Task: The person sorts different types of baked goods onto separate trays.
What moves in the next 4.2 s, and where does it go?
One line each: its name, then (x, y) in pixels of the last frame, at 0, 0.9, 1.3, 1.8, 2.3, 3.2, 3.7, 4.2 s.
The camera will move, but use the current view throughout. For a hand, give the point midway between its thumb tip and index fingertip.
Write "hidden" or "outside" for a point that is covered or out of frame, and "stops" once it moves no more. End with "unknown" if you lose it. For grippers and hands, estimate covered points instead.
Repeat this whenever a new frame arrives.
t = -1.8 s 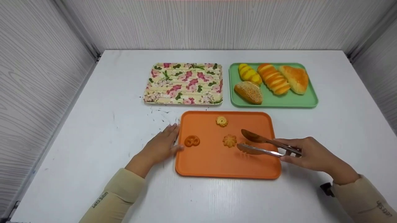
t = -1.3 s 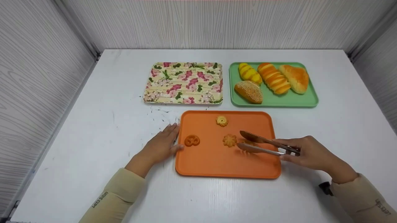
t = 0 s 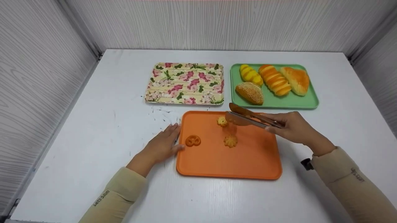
metal tongs: (259, 120) (233, 102) (229, 97) (229, 97) (231, 98) (244, 120) stops
brown pretzel-shaped cookie: (236, 115) (216, 98) (214, 96) stops
right hand: (259, 120) (233, 100) (229, 97) (228, 96) (231, 97) (242, 118) stops

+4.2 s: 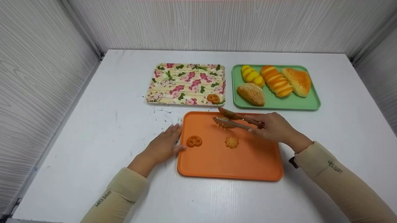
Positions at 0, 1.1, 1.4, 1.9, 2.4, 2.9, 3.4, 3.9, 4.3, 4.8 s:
metal tongs: (244, 123) (235, 99) (234, 96) (230, 91) (229, 91) (229, 91) (231, 92) (235, 104) (241, 117) (249, 134)
round yellow cookie with center hole: (225, 121) (222, 93) (222, 90) (219, 87) (216, 89) stops
right hand: (242, 121) (235, 98) (234, 94) (229, 89) (227, 90) (228, 89) (232, 90) (235, 102) (240, 117) (248, 133)

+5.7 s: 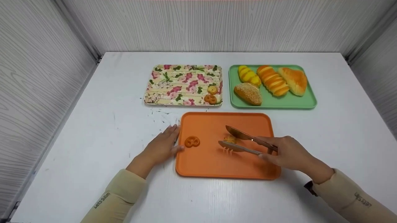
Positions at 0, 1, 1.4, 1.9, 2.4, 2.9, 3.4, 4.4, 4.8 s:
metal tongs: (253, 146) (251, 142) (246, 133) (234, 116) (223, 103) (216, 93) (212, 89) stops
flower-shaped golden cookie: (230, 141) (230, 139) (226, 128) (215, 110) (207, 96) (202, 87) (200, 86) (200, 90) (200, 90)
right hand: (253, 144) (252, 142) (246, 134) (235, 116) (222, 102) (214, 91) (212, 88) stops

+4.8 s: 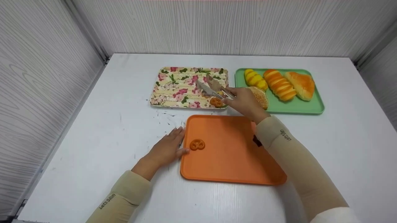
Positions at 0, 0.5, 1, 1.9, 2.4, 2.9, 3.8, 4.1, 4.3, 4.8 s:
metal tongs: (218, 92) (218, 102) (219, 121) (219, 140) (218, 141) (218, 141) (216, 117) (216, 105) (215, 101) (214, 102)
brown pretzel-shaped cookie: (197, 145) (197, 145) (197, 145) (197, 145) (197, 145) (198, 142) (199, 115) (201, 101) stops
right hand: (219, 91) (220, 101) (219, 118) (217, 137) (218, 139) (218, 139) (216, 116) (216, 104) (215, 100) (213, 100)

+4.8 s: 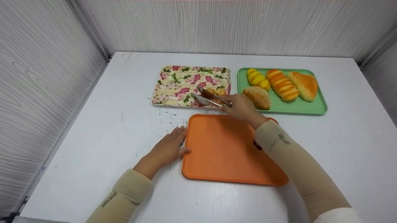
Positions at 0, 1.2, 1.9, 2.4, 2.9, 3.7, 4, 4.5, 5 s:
metal tongs: (216, 102) (223, 98) (244, 92) (267, 92) (290, 99) (311, 120) (317, 129) (313, 137) (311, 138)
right hand: (215, 99) (223, 96) (244, 91) (266, 90) (288, 96) (308, 118) (314, 127) (311, 135) (308, 136)

